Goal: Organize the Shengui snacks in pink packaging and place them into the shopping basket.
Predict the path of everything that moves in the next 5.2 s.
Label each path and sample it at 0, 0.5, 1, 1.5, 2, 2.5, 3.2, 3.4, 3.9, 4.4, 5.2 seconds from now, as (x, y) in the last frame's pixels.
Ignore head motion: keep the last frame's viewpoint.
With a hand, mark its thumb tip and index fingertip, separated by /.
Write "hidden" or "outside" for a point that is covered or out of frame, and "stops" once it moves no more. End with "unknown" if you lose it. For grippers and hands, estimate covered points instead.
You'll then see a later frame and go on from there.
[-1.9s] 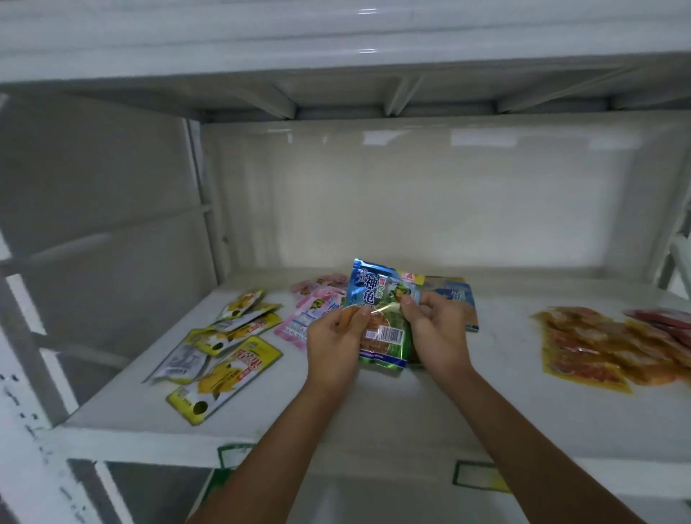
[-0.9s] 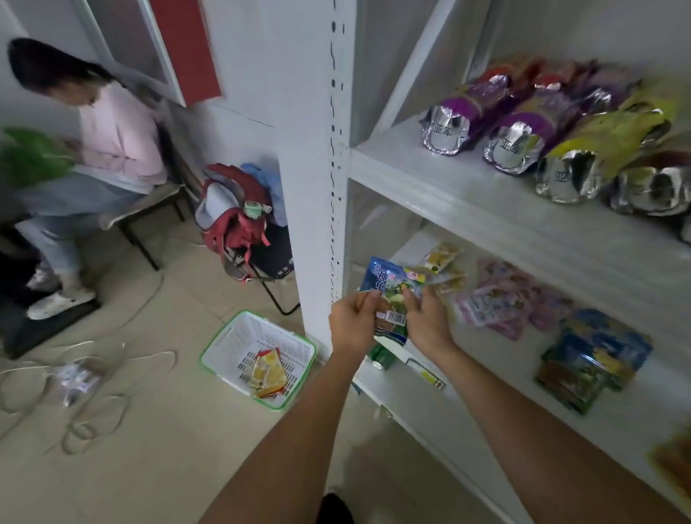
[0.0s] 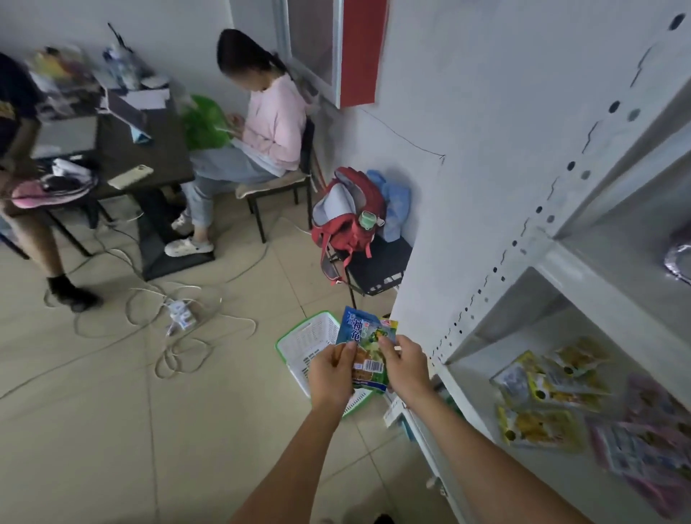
blue Shengui snack packet: (366, 348) (322, 317) (322, 278) (326, 270) (336, 313) (334, 364) (333, 362) (333, 362) (333, 362) hidden hidden
left hand: (350, 345)/(357, 360) (310, 315)/(316, 328) (312, 277)/(315, 286) (317, 269)/(323, 278) (326, 313)/(330, 317) (328, 364)/(325, 368) (327, 367)/(321, 363) (334, 336)/(328, 334) (333, 247)/(326, 249) (355, 154)/(346, 155) (384, 176)/(381, 191)
right hand: (383, 337)/(382, 351) (335, 304)/(334, 315) (332, 269)/(334, 284) (337, 263)/(336, 273) (343, 308)/(346, 317) (340, 366)/(340, 367) (337, 367)/(336, 363) (341, 347)/(345, 338) (345, 257)/(356, 252) (370, 161)/(388, 160) (402, 177)/(407, 188)

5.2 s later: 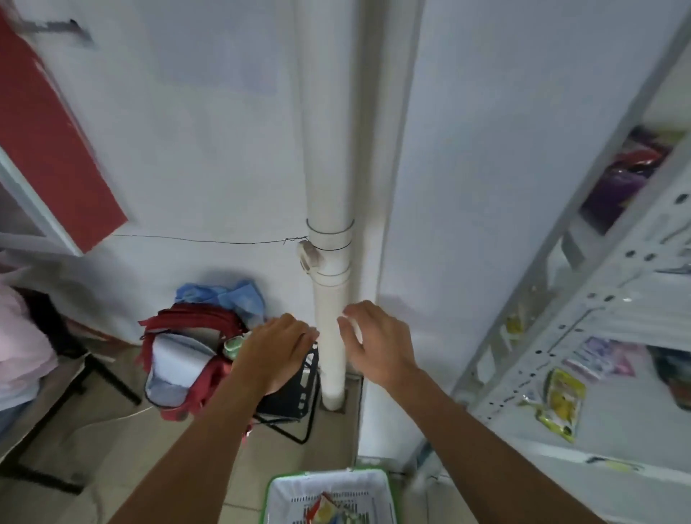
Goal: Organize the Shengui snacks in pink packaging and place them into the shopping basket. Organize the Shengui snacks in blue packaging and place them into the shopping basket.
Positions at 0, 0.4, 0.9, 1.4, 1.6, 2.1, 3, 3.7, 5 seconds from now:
blue Shengui snack packet: (678, 384) (678, 384) (678, 384) (678, 384) (678, 384) (678, 384) (678, 384) outside (671, 342)
left hand: (311, 331)/(304, 341) (533, 408)/(511, 406) outside outside outside outside outside/(678, 376) outside/(671, 390) outside
right hand: (343, 320)/(345, 322) (551, 412)/(551, 415) outside outside outside outside outside outside outside

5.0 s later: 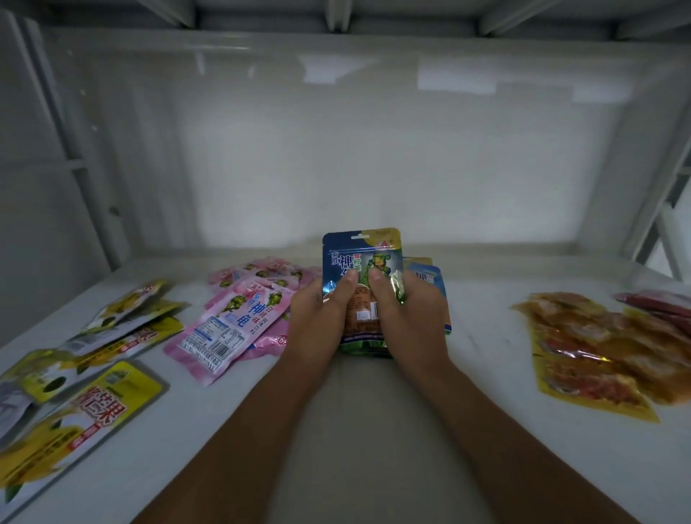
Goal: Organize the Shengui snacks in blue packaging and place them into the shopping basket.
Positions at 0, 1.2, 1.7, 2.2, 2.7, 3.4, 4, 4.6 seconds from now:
blue Shengui snack packet: (363, 283) (366, 270) (358, 257) (363, 250) (360, 250) (363, 258) (361, 261) (364, 270)
right hand: (377, 267)/(374, 287) (383, 263)/(383, 284) (387, 261)/(386, 280) (373, 269)/(378, 271) (375, 273)/(375, 269) (371, 272)/(375, 278) stops

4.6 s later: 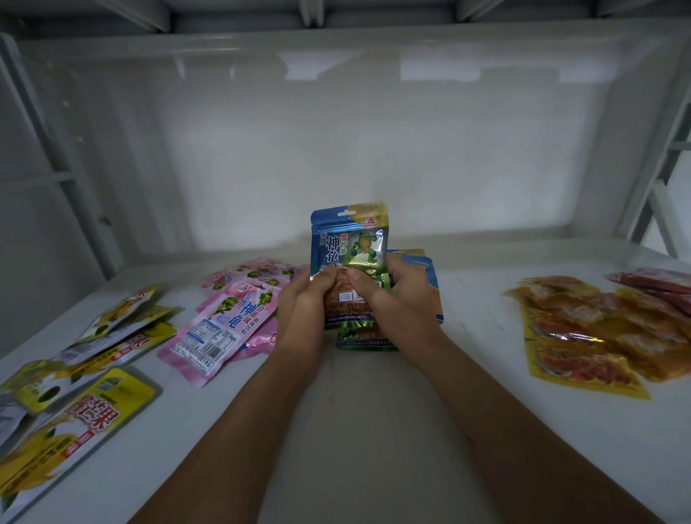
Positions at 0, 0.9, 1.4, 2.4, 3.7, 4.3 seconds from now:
blue Shengui snack packet: (351, 265) (346, 290) (353, 298) (357, 304) (363, 302) (352, 277)
left hand: (334, 272)/(338, 267) (336, 266)/(345, 265) (318, 260)/(340, 266) (313, 265)/(327, 264) (345, 262)/(358, 274) (345, 260)/(353, 269)
right hand: (355, 270)/(358, 270) (356, 258)/(358, 277) (377, 251)/(369, 262) (391, 246)/(387, 272) (376, 243)/(371, 266) (369, 245)/(365, 273)

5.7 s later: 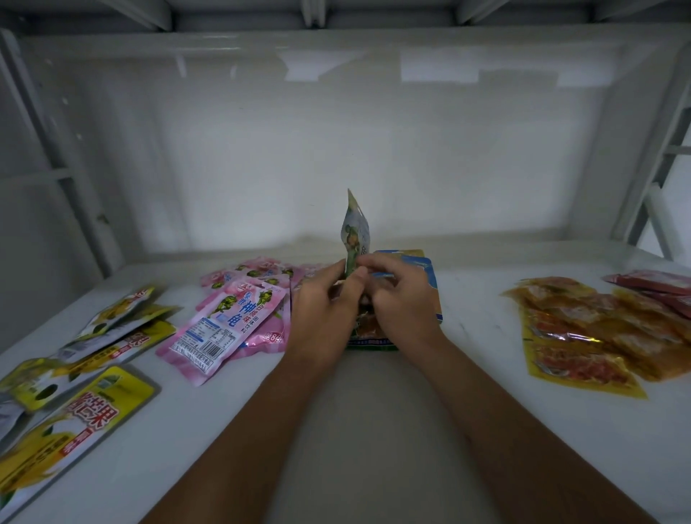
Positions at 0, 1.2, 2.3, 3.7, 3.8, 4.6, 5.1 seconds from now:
blue Shengui snack packet: (355, 246) (358, 245) (355, 268) (362, 295) (363, 294) (368, 312) (374, 351)
left hand: (356, 269)/(371, 274) (344, 270)/(354, 273) (351, 267)/(359, 268) (349, 280)/(363, 277) (345, 274)/(359, 270) (349, 267)/(357, 282) (340, 277)/(344, 299)
right hand: (365, 275)/(355, 264) (372, 246)/(367, 263) (362, 249)/(366, 272) (368, 241)/(372, 268) (369, 240)/(373, 271) (383, 254)/(382, 254) (388, 279)/(395, 299)

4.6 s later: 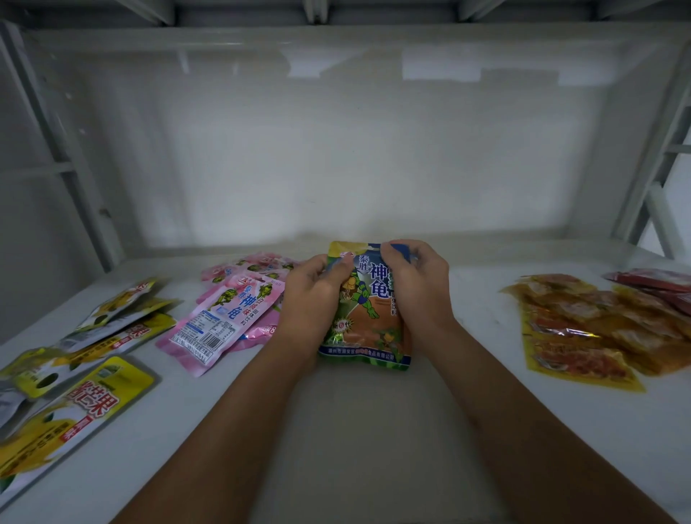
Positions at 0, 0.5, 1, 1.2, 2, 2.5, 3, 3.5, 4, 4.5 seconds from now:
blue Shengui snack packet: (367, 305) (373, 344) (380, 391) stops
blue Shengui snack packet: (374, 301) (374, 301) (374, 301) (374, 290) (362, 235) (358, 244) (368, 245) (363, 236) (360, 245) (361, 239)
left hand: (349, 261)/(357, 276) (340, 270)/(344, 292) (350, 291)/(343, 300) (359, 296)/(351, 308) (353, 267)/(345, 270) (350, 260)/(357, 262) (363, 264)/(365, 262) (356, 268)/(357, 263) (350, 267)/(355, 267) (351, 263)/(356, 265)
right hand: (383, 248)/(382, 248) (388, 272)/(394, 293) (389, 287)/(404, 286) (383, 288)/(404, 294) (376, 252)/(371, 266) (379, 246)/(367, 267) (384, 253)/(377, 274) (374, 257)/(373, 260) (382, 258)/(384, 282) (370, 253)/(375, 258)

